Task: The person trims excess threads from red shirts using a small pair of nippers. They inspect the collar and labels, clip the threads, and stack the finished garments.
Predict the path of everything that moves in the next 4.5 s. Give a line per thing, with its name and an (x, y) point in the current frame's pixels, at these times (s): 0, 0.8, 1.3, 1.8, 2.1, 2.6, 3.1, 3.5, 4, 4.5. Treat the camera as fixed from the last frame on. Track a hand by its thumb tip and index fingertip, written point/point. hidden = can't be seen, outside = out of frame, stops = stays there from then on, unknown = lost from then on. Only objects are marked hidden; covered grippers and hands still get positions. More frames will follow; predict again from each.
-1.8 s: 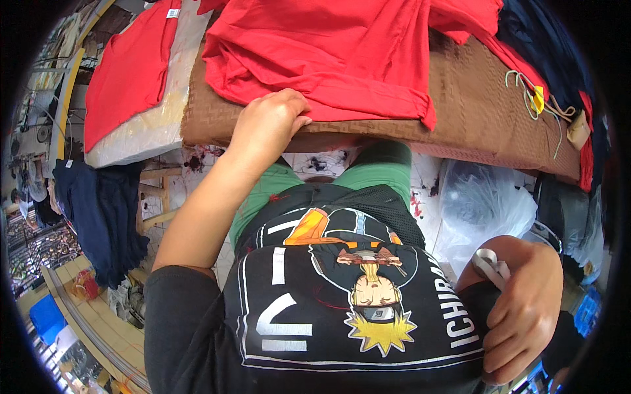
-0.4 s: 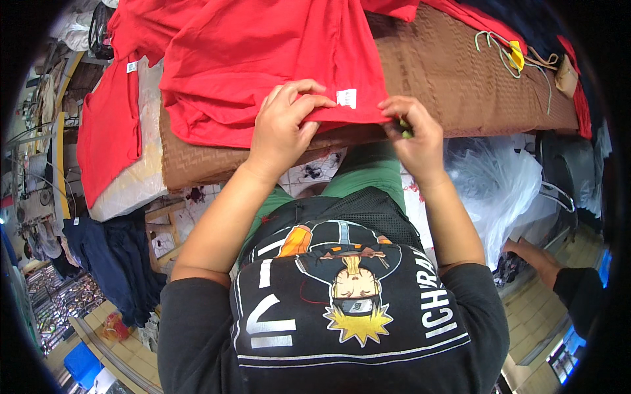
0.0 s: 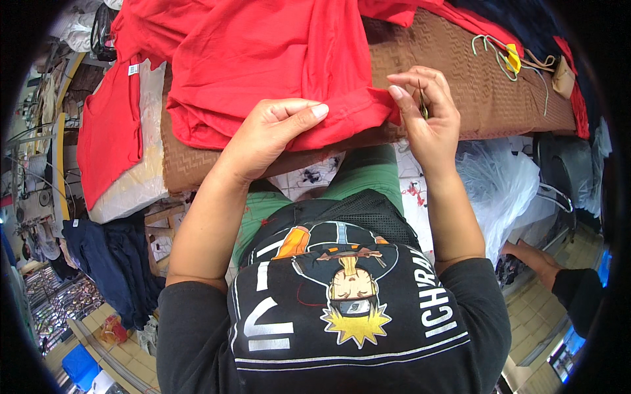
red T-shirt with white tag: (271, 67) (264, 49) (239, 42) (262, 1) outside (245, 36) (296, 87) (302, 81) (282, 78) (306, 73)
small thread nippers with strap: (424, 102) (384, 141) (356, 173) (423, 89) (454, 47) (486, 3) (448, 98) (391, 71) (409, 94) (419, 108)
left hand: (320, 109)/(335, 116) (335, 139)/(351, 121) (126, 133)/(128, 115) (219, 97)/(213, 80) (65, 96)/(59, 79) (86, 122)/(77, 109) (274, 136)/(286, 128) (313, 60)/(327, 43) (345, 81)/(350, 70) (354, 120)/(354, 118)
right hand: (391, 90)/(393, 80) (367, 144)/(358, 114) (335, 166)/(332, 155) outside unknown

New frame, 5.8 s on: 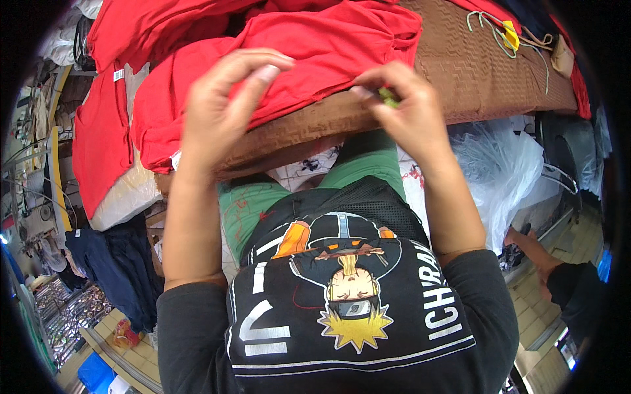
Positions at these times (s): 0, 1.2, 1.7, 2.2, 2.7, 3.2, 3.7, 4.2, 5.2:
red T-shirt with white tag: (291, 64) (270, 72) (272, 75) (272, 75) (268, 73) (287, 67) (283, 57) (283, 57) (279, 60)
small thread nippers with strap: (387, 97) (368, 119) (381, 137) (390, 138) (340, 109) (404, 97) (434, 72) (418, 84) (420, 89)
left hand: (271, 71)/(284, 65) (310, 114)/(310, 103) (323, 122)/(329, 110) (319, 101)/(316, 96) (314, 94)/(313, 90) (307, 137)/(297, 140) (350, 71)/(344, 37) (371, 59)/(389, 42) (376, 77)/(384, 64)
right hand: (362, 95)/(364, 79) (352, 123)/(355, 116) (359, 147)/(362, 141) (368, 145)/(358, 125) (340, 113)/(337, 103) (392, 102)/(392, 83) (409, 63)/(406, 64) (392, 79)/(396, 69) (390, 86)/(385, 84)

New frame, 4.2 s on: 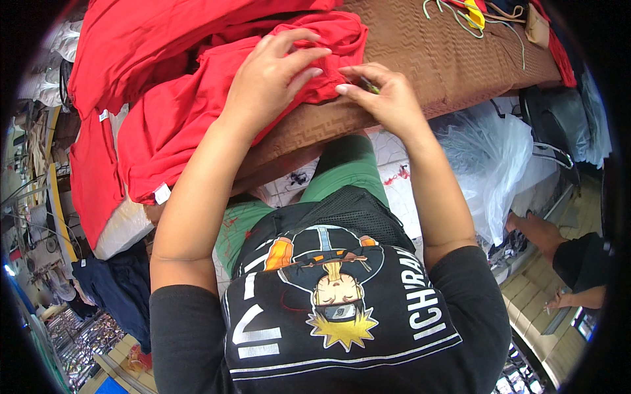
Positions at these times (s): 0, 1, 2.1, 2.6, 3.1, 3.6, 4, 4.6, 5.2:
red T-shirt with white tag: (232, 89) (223, 95) (229, 94) (233, 96) (230, 98) (190, 106) (221, 99) (230, 109) (224, 106)
small thread nippers with strap: (369, 86) (364, 92) (380, 94) (371, 97) (367, 106) (406, 92) (365, 116) (357, 124) (379, 105)
left hand: (313, 72)/(327, 51) (316, 91)/(322, 75) (325, 92)/(323, 87) (334, 105)/(334, 97) (337, 96)/(329, 94) (302, 134)/(294, 152) (314, 97)/(337, 82) (283, 153)/(274, 146) (325, 109)/(329, 86)
right hand: (340, 87)/(345, 75) (332, 96)/(329, 95) (348, 97)/(347, 97) (346, 100)/(353, 95) (360, 113)/(363, 98) (396, 103)/(393, 79) (337, 126)/(337, 117) (331, 129)/(337, 113) (352, 101)/(349, 100)

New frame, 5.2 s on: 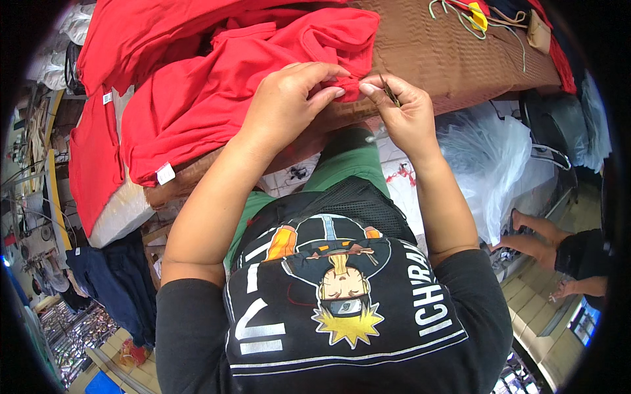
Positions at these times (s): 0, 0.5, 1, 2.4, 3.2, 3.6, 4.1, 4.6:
red T-shirt with white tag: (242, 79) (242, 78) (241, 85) (241, 81) (204, 91) (238, 74) (227, 74) (241, 81)
small thread nippers with strap: (389, 93) (383, 100) (387, 90) (376, 99) (423, 88) (375, 87) (363, 84) (389, 67)
left hand: (337, 93)/(343, 71) (347, 91)/(352, 78) (352, 102)/(354, 91) (344, 92)/(337, 86) (329, 102)/(310, 110) (325, 91)/(332, 77) (309, 106)/(307, 95) (321, 119)/(306, 107)
right hand: (364, 87)/(361, 86) (359, 98)/(365, 94) (373, 94)/(367, 74) (368, 108)/(369, 94) (404, 94)/(406, 78) (352, 92)/(364, 108) (331, 91)/(342, 103) (365, 57)/(357, 63)

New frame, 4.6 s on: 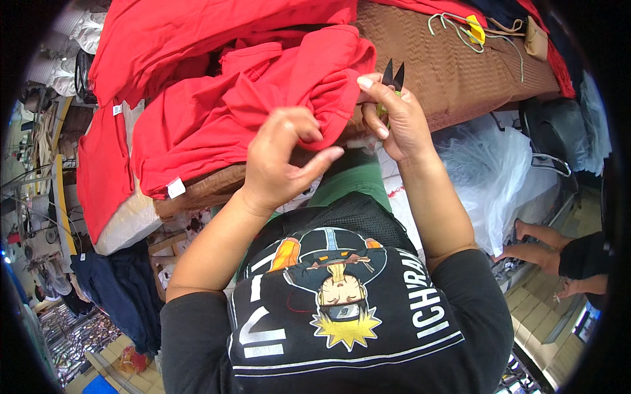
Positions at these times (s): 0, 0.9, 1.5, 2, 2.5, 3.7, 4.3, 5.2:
red T-shirt with white tag: (251, 103) (238, 102) (234, 101) (243, 106) (248, 105) (252, 112) (242, 107) (232, 104)
small thread nippers with strap: (388, 89) (390, 105) (358, 105) (380, 117) (366, 115) (404, 103) (349, 112) (322, 40)
left hand: (326, 139)/(312, 128) (325, 110)/(326, 85) (318, 112)/(316, 86) (335, 124)/(336, 98) (333, 121)/(333, 96) (200, 164)/(213, 163) (226, 44)/(213, 40) (165, 102)/(164, 79)
right hand: (366, 80)/(359, 86) (348, 98)/(355, 91) (341, 113)/(349, 95) (355, 111)/(355, 103) (356, 123)/(363, 106) (380, 104)/(391, 90) (335, 111)/(345, 91) outside

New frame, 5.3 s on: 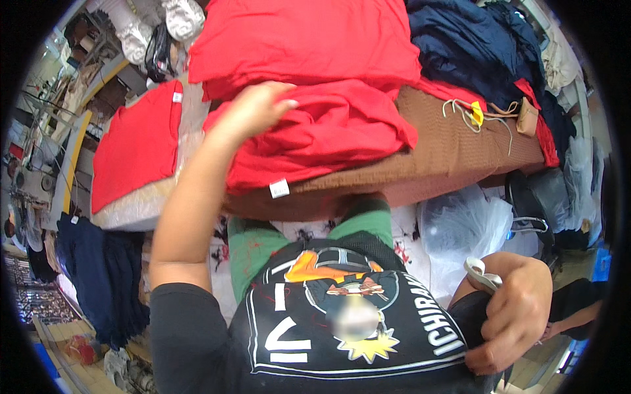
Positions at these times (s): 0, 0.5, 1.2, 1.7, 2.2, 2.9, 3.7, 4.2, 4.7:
red T-shirt with white tag: (311, 133) (318, 113) (338, 59) (318, 98) (324, 130) (316, 128) (331, 122) (329, 138) (322, 135)
small thread nippers with strap: (394, 102) (397, 59) (515, 20) (441, 141) (413, 158) (404, 134) (443, 121) (385, 161) (375, 161)
left hand: (303, 102)/(299, 83) (349, 59)/(341, 53) (211, 17)/(204, 28) (276, 161)/(249, 116) (301, 179)/(309, 161) (271, 124)/(262, 110) (294, 101)/(281, 75) (317, 142)/(319, 120) (341, 161)/(345, 141)
right hand: (494, 357)/(477, 361) (384, 73)/(388, 62) (495, 23)/(519, 30) (442, 142)/(444, 110) (402, 164)/(395, 148) (386, 126)/(386, 121) (425, 110)/(426, 103) (361, 154)/(363, 149) (352, 153)/(355, 152)

